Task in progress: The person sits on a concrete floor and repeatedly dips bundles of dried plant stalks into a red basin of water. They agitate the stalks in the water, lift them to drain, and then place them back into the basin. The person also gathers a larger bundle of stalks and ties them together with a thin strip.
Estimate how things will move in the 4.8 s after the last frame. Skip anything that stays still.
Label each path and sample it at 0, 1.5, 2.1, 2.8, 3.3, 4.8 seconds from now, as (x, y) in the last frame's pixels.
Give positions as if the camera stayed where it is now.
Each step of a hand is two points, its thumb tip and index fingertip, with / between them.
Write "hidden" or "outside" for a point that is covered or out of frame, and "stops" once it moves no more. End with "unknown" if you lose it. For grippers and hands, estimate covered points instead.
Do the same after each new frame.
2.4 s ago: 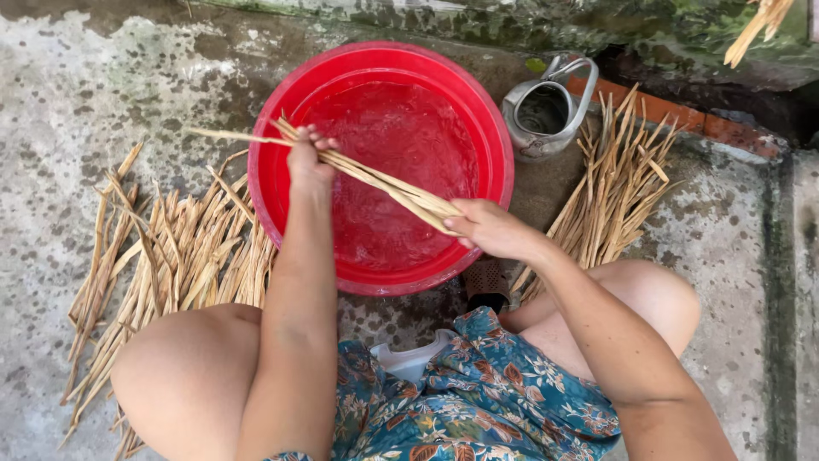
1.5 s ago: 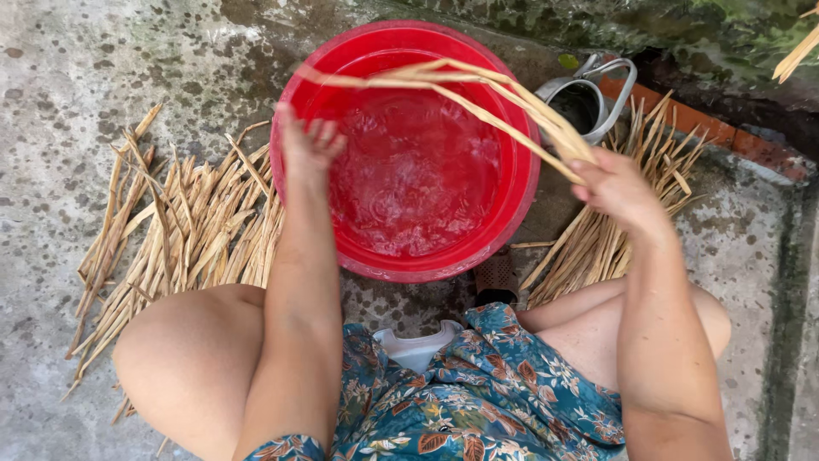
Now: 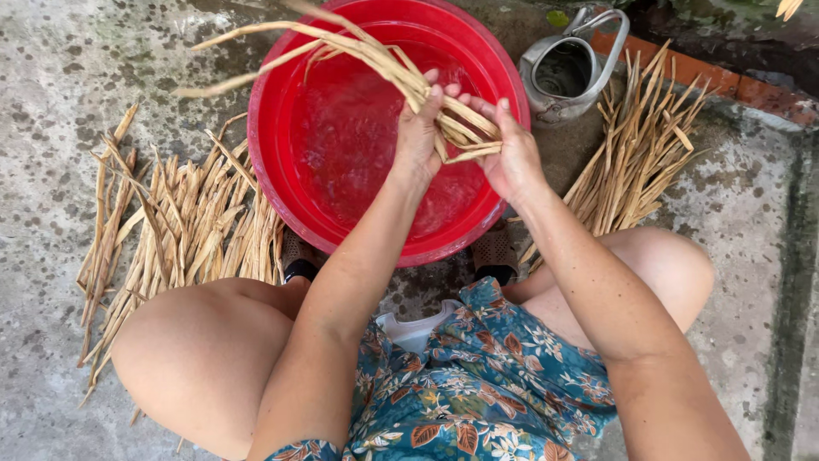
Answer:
small bundle of dried stalks: (390, 70) (385, 190) (395, 135) (467, 80) (382, 171) (406, 111)
left hand: (433, 83)/(434, 68) (249, 128)/(261, 124) (410, 130)/(419, 128) (318, 126)/(350, 138) (343, 109)/(355, 110) (419, 172)/(412, 177)
right hand: (506, 99)/(472, 105) (490, 216)/(483, 227) (438, 201)/(438, 209) (516, 175)/(505, 172) (458, 236)/(464, 246) (424, 176)/(425, 181)

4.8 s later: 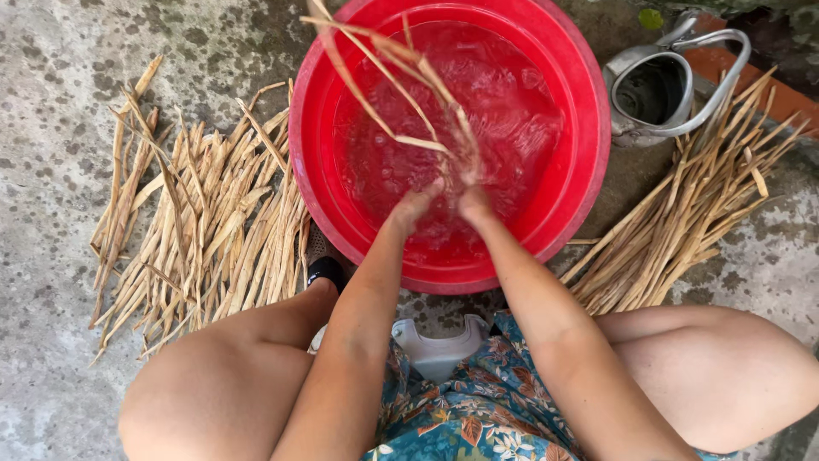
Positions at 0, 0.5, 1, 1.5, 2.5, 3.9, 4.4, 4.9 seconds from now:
small bundle of dried stalks: (442, 102) (433, 148) (505, 125) (477, 105) (431, 151) (460, 148) (454, 123) (406, 141)
left hand: (445, 178)/(435, 179) (426, 100)/(440, 95) (314, 81)/(328, 93) (409, 147)/(412, 154) (383, 76)/(392, 85) (232, 74)/(274, 69) (470, 117)/(484, 122) (267, 34)/(317, 39)
right hand: (450, 182)/(449, 187) (497, 240)/(497, 239) (646, 216)/(631, 183) (426, 180)/(428, 182) (544, 223)/(551, 227) (648, 221)/(634, 226) (489, 213)/(492, 233) (559, 233)/(557, 249)

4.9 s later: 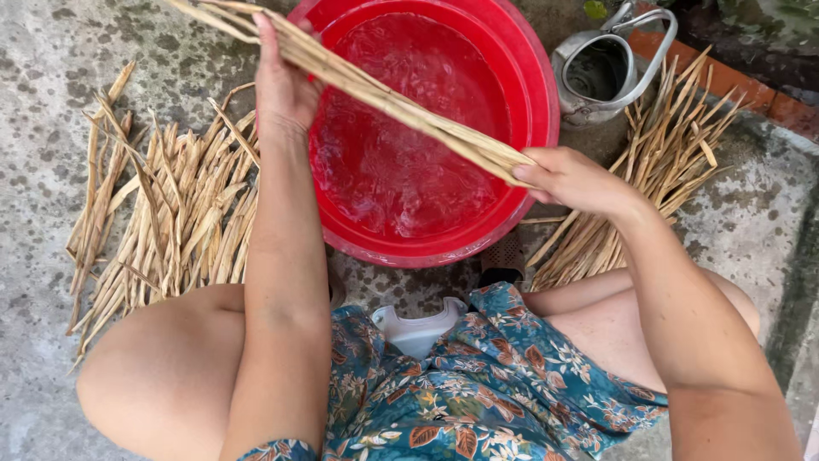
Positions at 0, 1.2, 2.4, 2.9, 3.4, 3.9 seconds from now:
small bundle of dried stalks: (377, 97) (395, 124) (473, 77) (497, 93) (441, 112) (501, 121)
left hand: (255, 11)/(297, 18) (409, 133)/(416, 142) (455, 105)/(447, 136) (416, 145)/(410, 149) (453, 110)/(448, 122) (444, 175)/(431, 173)
right hand: (514, 169)/(515, 186) (412, 183)/(410, 184) (451, 65)/(439, 61) outside/(621, 2) (445, 70)/(434, 74) (602, 26)/(589, 25)

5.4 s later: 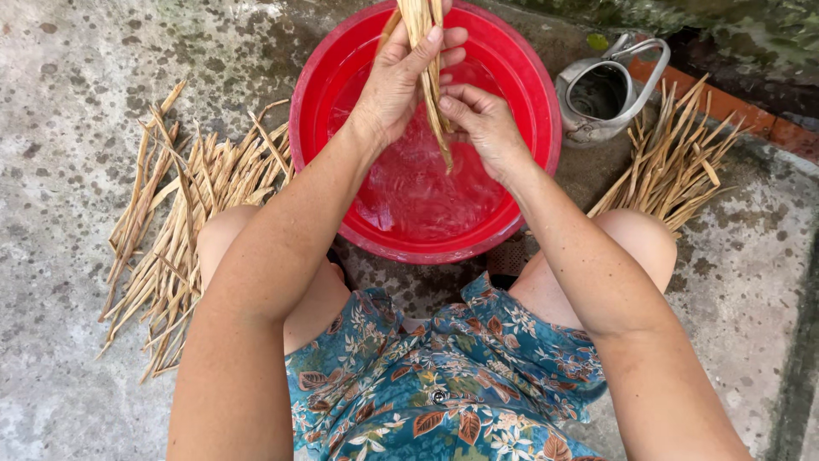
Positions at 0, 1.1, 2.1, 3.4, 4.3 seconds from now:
small bundle of dried stalks: (425, 45) (424, 48) (373, 85) (405, 146) (491, 43)
left hand: (433, 32)/(442, 6) outside outside/(341, 0) (381, 136)/(377, 98) (346, 77)/(318, 2)
right hand: (444, 98)/(436, 96) (449, 113)/(441, 110) (424, 149)/(430, 169) (441, 186)/(459, 199) (622, 80)/(609, 93)

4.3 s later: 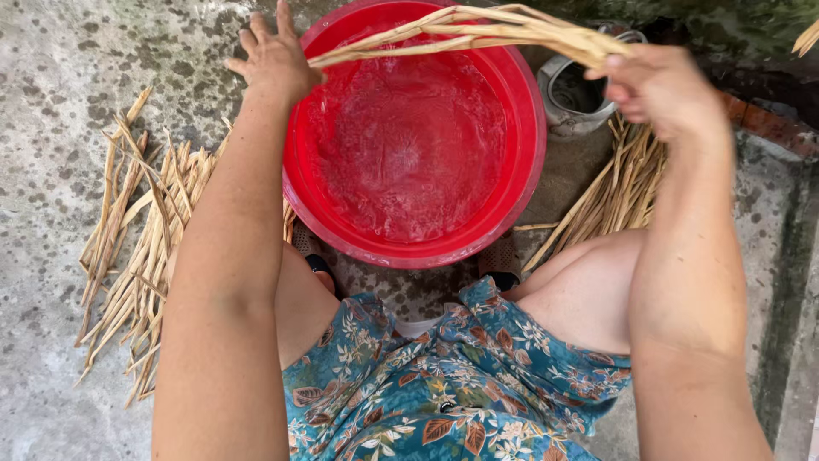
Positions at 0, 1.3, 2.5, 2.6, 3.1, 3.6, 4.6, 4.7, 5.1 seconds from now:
small bundle of dried stalks: (473, 31) (427, 93) (453, 97) (454, 93) (441, 89) (450, 122) (437, 113) (436, 106) (448, 121)
left hand: (325, 71)/outside (458, 113)/(446, 83) (469, 74)/(482, 87) (469, 77)/(478, 87) (456, 73)/(471, 92) (457, 82)/(481, 93) (459, 87)/(466, 94) (457, 84)/(461, 95) (468, 111)/(478, 129)
right hand: (607, 64)/(594, 78) (466, 101)/(478, 110) (490, 49)/(485, 55) (489, 51)/(487, 50) outside/(558, 4) (468, 69)/(469, 72) (477, 63)/(475, 62) (502, 40)/(488, 49) (481, 63)/(476, 65)

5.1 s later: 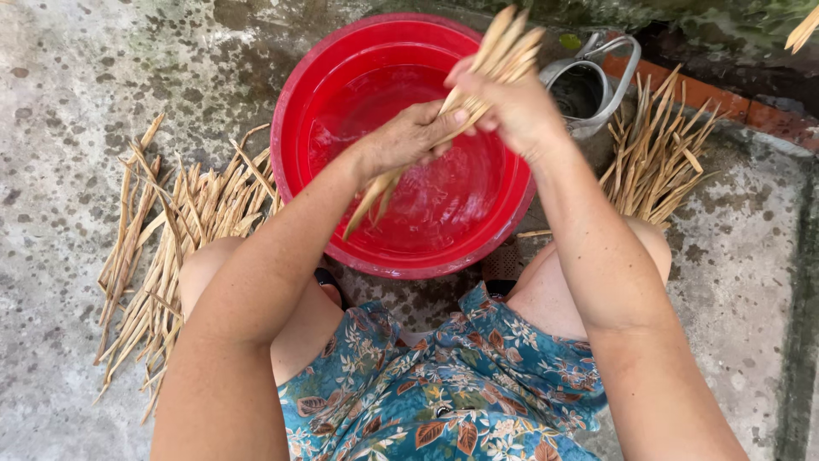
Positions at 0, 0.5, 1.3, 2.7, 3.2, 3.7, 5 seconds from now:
small bundle of dried stalks: (442, 125) (473, 75) (372, 137) (430, 95) (586, 166) (705, 219) hidden
left hand: (460, 114)/(472, 132) (395, 88)/(376, 73) unknown
right hand: (470, 68)/(465, 70) (587, 8)/(594, 18) (486, 199)/(482, 189) (449, 75)/(445, 79) unknown

